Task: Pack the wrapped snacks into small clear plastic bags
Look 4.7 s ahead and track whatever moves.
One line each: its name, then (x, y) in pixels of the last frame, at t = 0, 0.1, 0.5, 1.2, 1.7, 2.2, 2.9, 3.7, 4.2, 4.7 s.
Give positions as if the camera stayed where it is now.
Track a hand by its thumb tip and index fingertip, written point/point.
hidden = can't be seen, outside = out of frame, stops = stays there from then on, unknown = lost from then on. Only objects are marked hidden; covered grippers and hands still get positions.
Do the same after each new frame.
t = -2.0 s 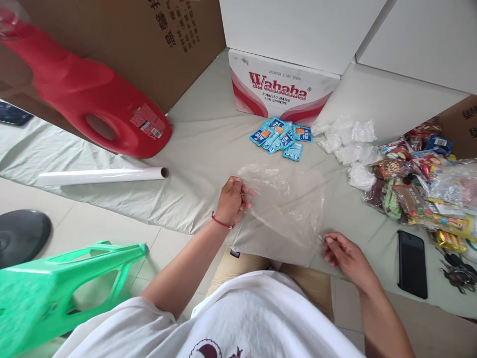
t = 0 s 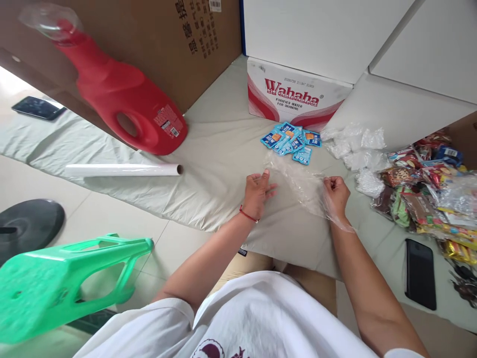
clear plastic wrap sheet: (302, 189) (304, 189) (299, 204) (291, 205) (297, 216) (296, 220) (284, 207) stops
blue snack packet: (271, 139) (271, 139) (271, 139) (271, 139) (271, 139) (271, 139) (271, 139) (268, 141) (310, 182) (283, 191)
left hand: (270, 166)/(262, 173) (276, 167)/(267, 173) (272, 202)/(262, 199) (255, 219)/(247, 214) (288, 191)/(287, 179) (286, 188)/(284, 175) (291, 176)/(293, 166) (289, 177)/(291, 165) (288, 174)/(291, 167) (286, 169)/(289, 166)
right hand: (326, 179)/(326, 182) (326, 179)/(326, 183) (330, 180)/(331, 184) (317, 213)/(310, 204) (273, 264)/(265, 244) (332, 177)/(330, 186) (327, 178)/(330, 168) (267, 145)/(268, 136) (307, 177)/(308, 170) (284, 197)/(280, 185)

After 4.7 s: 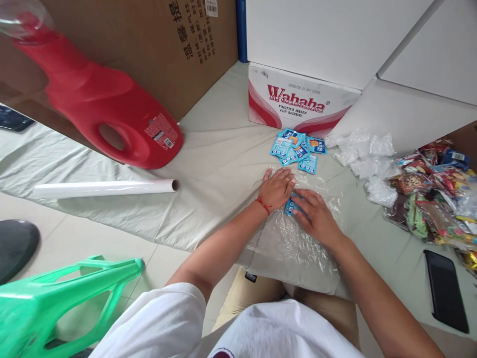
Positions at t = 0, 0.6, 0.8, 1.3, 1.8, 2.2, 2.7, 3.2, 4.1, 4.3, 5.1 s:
clear plastic wrap sheet: (300, 229) (300, 229) (300, 229) (299, 223) (292, 199) (305, 201) (306, 202) (299, 201) (305, 210) (304, 209) (316, 214)
blue snack packet: (294, 206) (300, 209) (300, 209) (300, 209) (300, 209) (300, 209) (300, 209) (300, 209) (300, 209) (298, 208) (309, 212)
left hand: (295, 180)/(296, 176) (292, 180)/(294, 169) (287, 177)/(290, 170) (290, 191)/(296, 193) (252, 149)/(257, 158) (287, 191)/(296, 196) (291, 203)/(296, 207) (273, 181)/(272, 152) (269, 200)/(268, 195) (267, 194)/(268, 192) (301, 212)/(308, 196)
right hand: (294, 211)/(288, 198) (297, 259)/(295, 230) (304, 286)/(303, 262) (332, 247)/(326, 244) (322, 183)/(321, 186) (315, 175)/(311, 172) (303, 174)/(305, 173) (305, 191)/(298, 189) (329, 236)/(317, 229) (299, 223)/(290, 212) (329, 211)/(334, 209)

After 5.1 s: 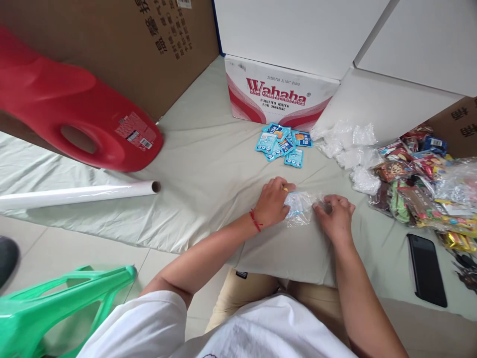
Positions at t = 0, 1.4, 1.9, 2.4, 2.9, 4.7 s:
clear plastic wrap sheet: (300, 207) (290, 192) (297, 202) (297, 203) (293, 202) (418, 160)
blue snack packet: (296, 206) (288, 188) (295, 201) (296, 201) (293, 200) (418, 160)
left hand: (287, 206)/(294, 189) (290, 182)/(281, 186) (299, 192)/(291, 200) (303, 200)/(295, 202) (296, 191)/(290, 193) (285, 186)/(286, 183)
right hand: (315, 203)/(320, 201) (302, 206)/(307, 194) (293, 203)/(293, 201) (297, 205)/(295, 204) (299, 212)/(294, 200) (407, 162)/(409, 162)

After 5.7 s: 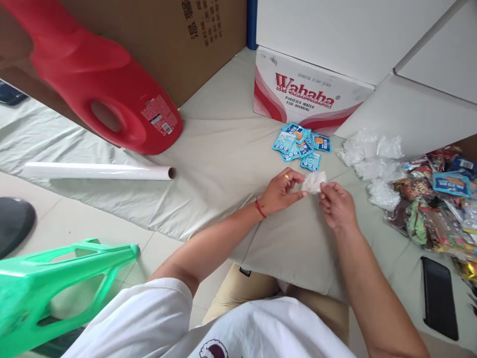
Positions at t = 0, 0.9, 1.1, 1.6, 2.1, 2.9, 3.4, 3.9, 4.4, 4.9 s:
clear plastic wrap sheet: (314, 183) (304, 187) (305, 188) (313, 181) (310, 198) (306, 200) (311, 192) (310, 193) (306, 190) (307, 183)
left hand: (310, 196)/(303, 185) (307, 183)/(299, 185) (311, 191)/(301, 187) (299, 178)/(288, 176) (305, 185)/(293, 183) (311, 195)/(304, 196) (299, 171)/(291, 177) (308, 183)/(300, 187) (299, 170)/(295, 182) (275, 151)/(276, 168)
right hand: (322, 180)/(328, 188) (303, 199)/(309, 194) (304, 198)/(304, 197) (332, 192)/(330, 194) (323, 196)/(314, 196) (313, 195)/(314, 197) (333, 193)/(333, 195) (332, 191)/(330, 189) (330, 191)/(322, 192) (356, 188)/(349, 194)

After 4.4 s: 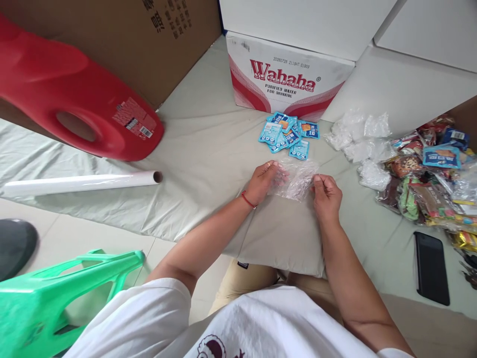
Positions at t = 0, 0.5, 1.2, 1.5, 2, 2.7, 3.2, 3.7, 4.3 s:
clear plastic wrap sheet: (293, 180) (292, 173) (295, 172) (295, 209) (257, 209) (258, 210) (265, 210) (268, 227) (286, 227)
left hand: (282, 160)/(281, 173) (256, 144)/(261, 161) (250, 143)/(247, 154) (271, 170)/(264, 176) (279, 219)/(271, 224) (231, 203)/(235, 217) (247, 213)/(247, 222) (234, 228)/(225, 196) (251, 177)/(250, 188)
right hand: (317, 178)/(310, 180) (341, 172)/(337, 179) (356, 181)/(350, 186) (320, 218)/(316, 215) (281, 256)/(270, 252) (302, 213)/(304, 215) (278, 209)/(283, 192) (303, 201)/(304, 204) (330, 212)/(331, 214)

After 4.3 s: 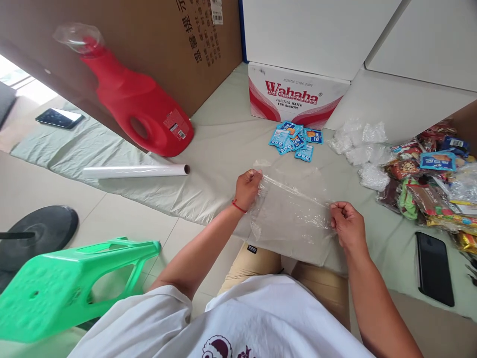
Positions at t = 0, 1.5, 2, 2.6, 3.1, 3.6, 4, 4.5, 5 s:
clear plastic wrap sheet: (289, 209) (285, 199) (285, 199) (285, 199) (285, 199) (285, 199) (285, 199) (288, 203) (289, 211)
blue snack packet: (304, 152) (304, 152) (304, 152) (303, 153) (326, 154) (288, 193) (290, 196) stops
left hand: (261, 171)/(260, 181) (274, 176)/(273, 165) (278, 173)/(278, 164) (278, 173)/(278, 161) (277, 173)/(278, 162) (276, 173)/(278, 162) (274, 169)/(273, 158) (263, 172)/(266, 159) (250, 192)/(259, 195)
right hand: (329, 203)/(331, 207) (249, 254)/(242, 237) (300, 226)/(300, 205) (302, 162)/(307, 147) (332, 151)/(329, 150) (298, 207)/(289, 198) (287, 212)/(276, 199) (308, 171)/(308, 168) (316, 204)/(309, 206)

